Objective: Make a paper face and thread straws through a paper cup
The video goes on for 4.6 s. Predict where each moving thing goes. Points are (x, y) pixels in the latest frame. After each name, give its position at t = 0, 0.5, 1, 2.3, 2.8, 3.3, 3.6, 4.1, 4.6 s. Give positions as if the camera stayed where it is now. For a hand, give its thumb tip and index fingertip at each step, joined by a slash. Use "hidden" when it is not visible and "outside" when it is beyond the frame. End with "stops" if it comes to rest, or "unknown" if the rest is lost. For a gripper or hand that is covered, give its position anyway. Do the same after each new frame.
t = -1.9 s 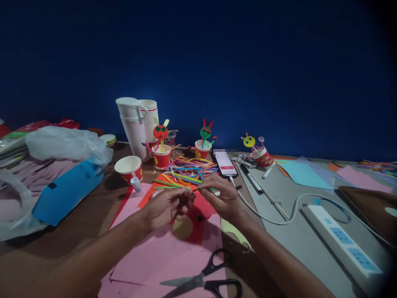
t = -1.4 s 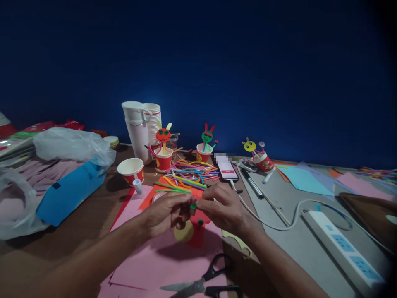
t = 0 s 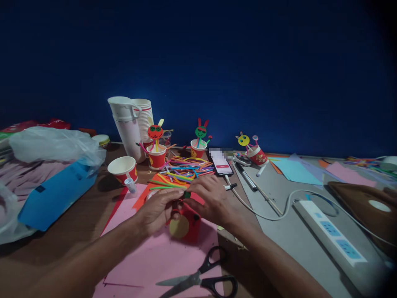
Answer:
small green paper circle: (186, 195) (187, 193) (186, 193) (177, 197) (172, 204) (161, 194) (177, 211) (185, 212) (191, 209)
left hand: (184, 193)/(184, 194) (185, 191)/(185, 195) (183, 192)/(183, 193) (176, 202)/(179, 200) (171, 208)/(176, 207) (161, 198)/(165, 195) (177, 214)/(181, 213) (185, 214)/(189, 213) (191, 209)/(195, 209)
right hand: (186, 200)/(187, 192) (188, 198)/(186, 193) (186, 200)/(184, 188) (221, 186)/(218, 186) (213, 189)/(210, 190) (210, 206)/(207, 205) (205, 213)/(200, 214) (199, 216)/(196, 215) (206, 211)/(204, 213)

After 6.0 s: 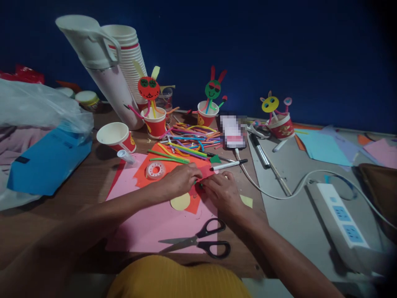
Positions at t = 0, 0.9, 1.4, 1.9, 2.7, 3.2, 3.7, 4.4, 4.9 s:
white glue tube: (126, 157) (126, 157) (135, 148) (197, 183) (262, 180) (205, 178) (191, 176) (191, 181) (192, 182)
clear glue cap: hidden hidden hidden hidden (182, 214) (178, 186) (170, 175) (167, 178) (169, 180)
left hand: (195, 175)/(202, 180) (196, 244)/(182, 237) (184, 233)/(168, 237) (185, 176)/(186, 181) (196, 223)/(182, 229) (195, 184)/(194, 175) (187, 174)/(186, 171) (187, 176)/(185, 175) (187, 177)/(185, 176)
right hand: (205, 184)/(201, 184) (169, 173)/(171, 173) (129, 151)/(130, 151) (197, 173)/(192, 176) (242, 181)/(239, 182) (201, 182)/(203, 178) (201, 176)/(199, 182) (204, 175)/(203, 199) (203, 174)/(202, 198)

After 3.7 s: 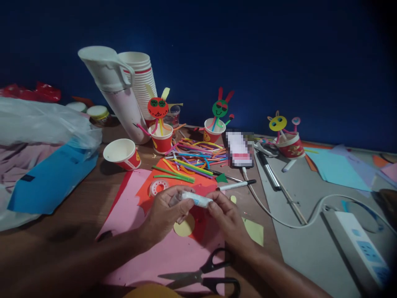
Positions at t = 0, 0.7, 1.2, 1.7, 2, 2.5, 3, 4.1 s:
white glue tube: (197, 199) (197, 205) (198, 207) (199, 206) (198, 207) (197, 201) (240, 196) (218, 212)
left hand: (195, 200)/(193, 194) (195, 204)/(192, 199) (195, 204)/(191, 200) (195, 206)/(192, 201) (194, 207)/(192, 202) (193, 202)/(191, 200) (201, 237)/(205, 238) (198, 236)/(202, 232)
right hand: (209, 202)/(206, 207) (211, 199)/(210, 226) (210, 197)/(209, 225) (212, 198)/(209, 224) (209, 201)/(210, 224) (202, 216)/(203, 196) (231, 198)/(230, 192) (211, 213)/(209, 211)

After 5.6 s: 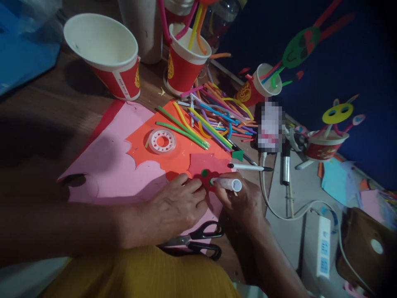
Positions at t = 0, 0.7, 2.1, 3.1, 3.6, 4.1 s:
white glue tube: (228, 184) (228, 183) (243, 190) (265, 215) (251, 210) (247, 210)
small green paper circle: (211, 182) (211, 182) hidden (207, 177) (200, 168) (199, 166)
clear glue cap: hidden hidden hidden (192, 175) (191, 167) hidden
left hand: (195, 208)/(199, 205) (196, 208)/(200, 204) (202, 204)/(203, 206) (203, 181)/(203, 185) (195, 167)/(193, 169) (191, 164)/(186, 165)
right hand: (218, 184)/(221, 185) (217, 185)/(221, 185) (236, 191)/(234, 184) (247, 214)/(254, 203) (238, 210)/(242, 203) (235, 209)/(238, 204)

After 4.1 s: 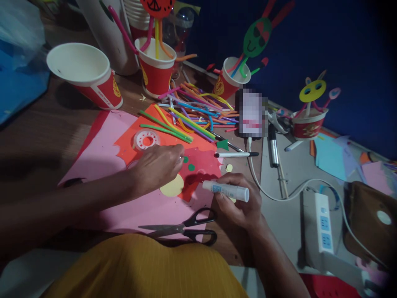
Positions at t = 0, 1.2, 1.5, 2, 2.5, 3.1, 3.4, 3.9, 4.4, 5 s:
white glue tube: (226, 190) (201, 172) (200, 169) (200, 172) (199, 166) (201, 166) (199, 169) (198, 165) (200, 166) (238, 164)
left hand: (177, 158)/(173, 161) (174, 185)/(179, 186) (173, 187)/(180, 183) (174, 186)/(178, 184) (173, 187)/(176, 185) (174, 186)/(176, 185) (174, 187)/(177, 186) (174, 186)/(177, 185) (174, 186)/(177, 186) (176, 184)/(180, 181)
right hand: (217, 192)/(217, 186) (195, 171)/(197, 168) (193, 169)/(196, 166) (193, 170)/(196, 169) (193, 165)/(195, 164) (195, 166)/(198, 164) (192, 168)/(196, 168) (192, 165)/(196, 164) (194, 166)/(197, 164) (232, 165)/(231, 162)

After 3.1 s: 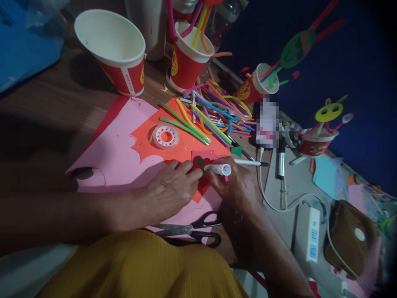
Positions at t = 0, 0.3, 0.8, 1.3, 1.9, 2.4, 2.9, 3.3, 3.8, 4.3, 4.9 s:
white glue tube: (218, 170) (216, 172) (216, 169) (218, 169) (261, 175) (250, 178) (252, 190) (252, 196) (252, 202) (281, 194) (276, 196)
small green paper circle: hidden hidden hidden hidden hidden (229, 179) (228, 192) (231, 200) (233, 210) (217, 165) hidden
clear glue cap: hidden hidden hidden hidden hidden (196, 177) (207, 180) (213, 186) (209, 172) (206, 161) hidden
left hand: (187, 186)/(188, 185) (187, 187)/(189, 186) (187, 186)/(189, 185) (188, 186)/(189, 186) (192, 185)/(194, 181) (217, 182)/(217, 183) (233, 191)/(230, 187) (241, 208)/(230, 199) (249, 224)/(233, 213) (216, 166)/(215, 167) (216, 165)/(214, 167)
right hand: (212, 169)/(215, 167) (209, 171)/(212, 171) (210, 168)/(213, 167) (211, 169)/(213, 167) (255, 175)/(251, 171) (256, 176)/(245, 177) (259, 189)/(243, 186) (262, 195)/(244, 191) (264, 200)/(243, 194) (286, 193)/(273, 188) (280, 196)/(268, 189)

